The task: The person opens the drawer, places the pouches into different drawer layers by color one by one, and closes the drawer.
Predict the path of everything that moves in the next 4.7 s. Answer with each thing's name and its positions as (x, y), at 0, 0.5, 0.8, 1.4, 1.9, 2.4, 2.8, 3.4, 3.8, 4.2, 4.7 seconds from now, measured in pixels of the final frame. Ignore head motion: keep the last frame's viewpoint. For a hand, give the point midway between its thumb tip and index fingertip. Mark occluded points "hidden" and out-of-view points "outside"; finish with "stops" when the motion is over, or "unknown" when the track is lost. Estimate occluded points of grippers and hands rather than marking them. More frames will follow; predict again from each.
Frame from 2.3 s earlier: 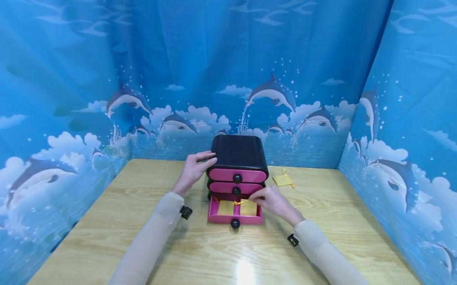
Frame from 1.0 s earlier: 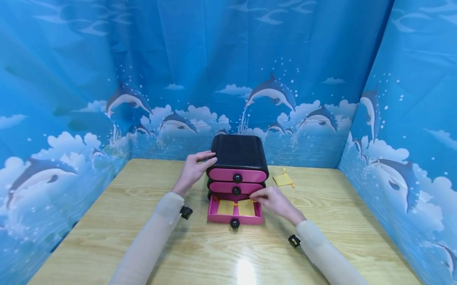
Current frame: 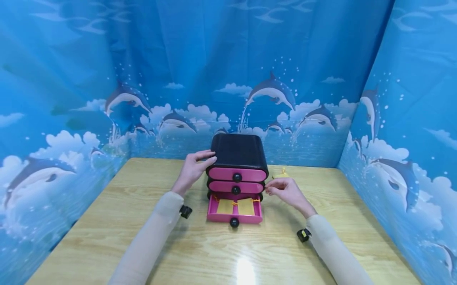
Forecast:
yellow drawstring pouch: (281, 177) (281, 177) (281, 177) (281, 177) (281, 177) (281, 180) (281, 187) (283, 191) (282, 190) (279, 191) (278, 195)
right hand: (267, 188) (271, 181) (271, 180) (279, 178) (286, 178) (288, 183) (287, 187) (286, 188) (286, 183) (284, 182) (281, 186)

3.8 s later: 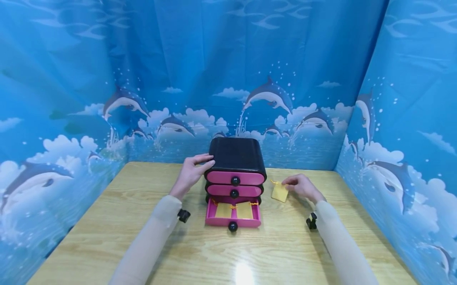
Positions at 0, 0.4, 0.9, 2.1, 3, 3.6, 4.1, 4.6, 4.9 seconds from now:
yellow drawstring pouch: (280, 192) (277, 193) (276, 198) (272, 204) (258, 208) (246, 209) (240, 209) stops
right hand: (284, 186) (282, 185) (279, 188) (275, 195) (261, 198) (251, 201) (245, 203) (242, 202) (246, 201)

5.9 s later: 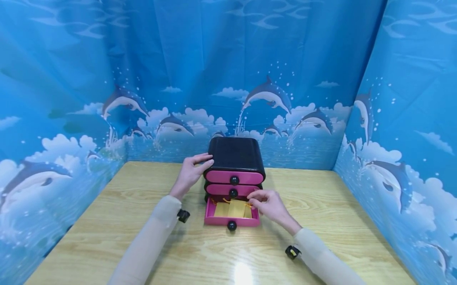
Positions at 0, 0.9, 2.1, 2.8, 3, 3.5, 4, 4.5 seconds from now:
pink drawer with black knob: (233, 215) (233, 215) (232, 215) (233, 210) (232, 208) (232, 206) (233, 204) (233, 202)
right hand: (248, 200) (234, 225) (229, 227) (230, 219) (230, 216) (230, 214) (230, 211) (231, 207)

